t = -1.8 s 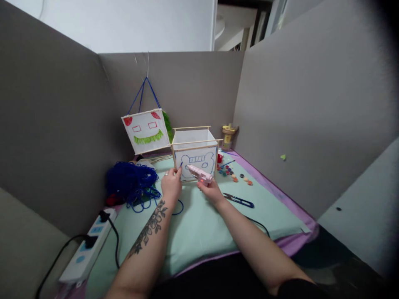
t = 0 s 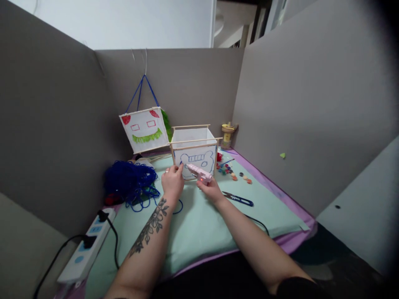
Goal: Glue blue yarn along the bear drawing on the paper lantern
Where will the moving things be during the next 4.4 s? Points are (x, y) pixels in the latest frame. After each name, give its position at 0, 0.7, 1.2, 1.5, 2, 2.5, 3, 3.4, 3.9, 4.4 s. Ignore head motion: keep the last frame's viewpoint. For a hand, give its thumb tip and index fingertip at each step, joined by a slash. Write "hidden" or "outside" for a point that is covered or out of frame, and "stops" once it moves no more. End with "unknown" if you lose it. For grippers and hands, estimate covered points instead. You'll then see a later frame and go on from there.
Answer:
pink hot glue gun: (201, 173) (202, 172) (203, 171) (208, 170) (206, 171) (211, 178) (210, 173) (209, 177) stops
translucent glue stick: hidden hidden hidden hidden hidden hidden (243, 143) (249, 177) (239, 176) (239, 177)
left hand: (179, 174)/(183, 164) (179, 173)/(183, 163) (182, 170)/(182, 170) (207, 185)/(206, 188) (207, 186)/(205, 190) (210, 189)/(208, 194) (212, 188)/(210, 194) (221, 197)/(218, 195) (223, 196)/(218, 197) (218, 197)/(215, 197)
right hand: (195, 181)/(193, 170) (196, 181)/(194, 171) (196, 179)/(195, 171) (204, 176)/(196, 173) (233, 162)/(231, 163) unknown

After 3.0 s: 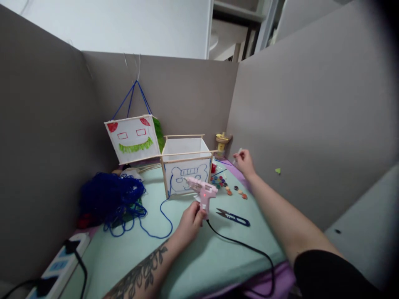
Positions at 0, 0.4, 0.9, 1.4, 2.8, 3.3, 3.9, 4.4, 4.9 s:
translucent glue stick: (238, 155) (247, 199) (235, 196) (235, 197) (231, 197) stops
left hand: (206, 209)/(204, 215) (215, 221)/(212, 217) (217, 221)/(212, 219) (212, 219)/(208, 218) stops
right hand: (236, 155)/(236, 155) (245, 198)/(248, 197) (230, 196)/(232, 194) (229, 197)/(231, 195) (230, 196)/(231, 196) (229, 196)/(228, 194) stops

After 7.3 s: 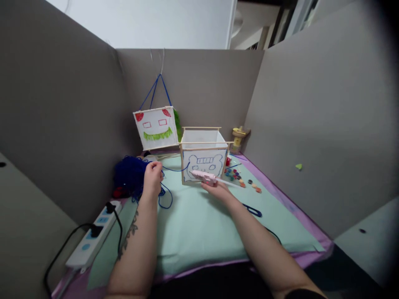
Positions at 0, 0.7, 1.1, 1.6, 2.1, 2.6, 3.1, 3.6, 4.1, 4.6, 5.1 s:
translucent glue stick: (229, 184) (220, 183) stops
right hand: (203, 185)/(202, 178) (199, 181)/(199, 177) stops

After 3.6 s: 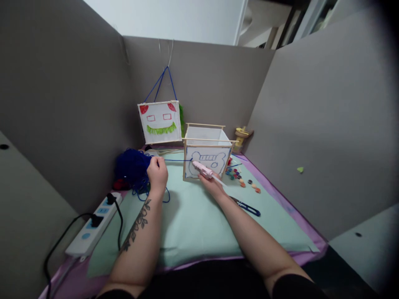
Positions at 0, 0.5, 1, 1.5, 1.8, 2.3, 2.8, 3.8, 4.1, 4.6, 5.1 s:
pink hot glue gun: (204, 170) (203, 172) (203, 170) (203, 170) (203, 170) (203, 171) (202, 171) (209, 173) (210, 174) (216, 173) (217, 173)
blue yarn strand: (177, 160) (177, 161) (177, 161) (177, 160) (177, 160) (177, 161) (178, 166) (188, 170) (189, 165) stops
translucent glue stick: (220, 181) (219, 182) (219, 181) (219, 181) (219, 181) (219, 181) (219, 181) (224, 184) (225, 184) (229, 183) (230, 183)
left hand: (160, 158)/(163, 163) (160, 158)/(163, 163) (160, 158)/(163, 163) (160, 158)/(163, 164) (160, 158)/(163, 164) (160, 158)/(163, 163) (164, 161)/(167, 164) (186, 168)/(185, 169) (190, 167)/(189, 167) (188, 165)/(187, 165) (190, 167)/(191, 165)
right hand: (199, 175)/(199, 171) (199, 177)/(199, 173) (199, 176)/(199, 173) (199, 175)/(199, 172) (199, 175)/(199, 171) (199, 176)/(199, 172) (199, 176)/(199, 172) (203, 179)/(203, 174) (204, 179)/(204, 173) (209, 177)/(210, 173) (209, 177)/(210, 172)

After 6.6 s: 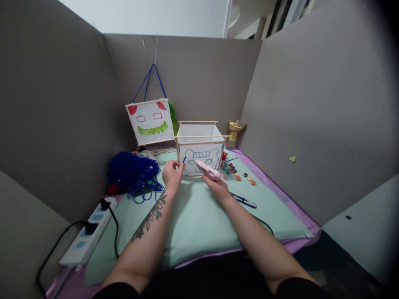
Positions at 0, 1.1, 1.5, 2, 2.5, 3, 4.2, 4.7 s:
pink hot glue gun: (209, 171) (197, 171) (197, 171) (197, 171) (197, 171) (197, 172) (197, 175) (199, 175)
blue yarn strand: (183, 162) (178, 168) stops
translucent glue stick: (223, 179) (213, 180) (213, 179) (213, 179) (213, 180) (219, 191) stops
left hand: (181, 164)/(179, 167) (169, 176)/(171, 179) stops
right hand: (203, 175)/(203, 170) (194, 177)/(193, 172) (193, 176)/(192, 170) (193, 176)/(192, 171) (194, 177)/(192, 172) (194, 178)/(193, 175) (196, 181)/(191, 173) (197, 182)/(193, 175)

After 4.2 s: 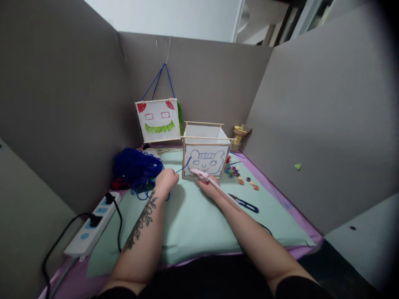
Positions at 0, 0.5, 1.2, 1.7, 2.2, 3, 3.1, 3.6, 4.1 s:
left hand: (174, 175)/(174, 179) (176, 175)/(175, 180) (184, 172)/(183, 175) (186, 168)/(188, 166) (186, 167)/(188, 165) (186, 171)/(186, 173) (185, 171)/(185, 173) (186, 169)/(186, 172) (186, 170)/(188, 168)

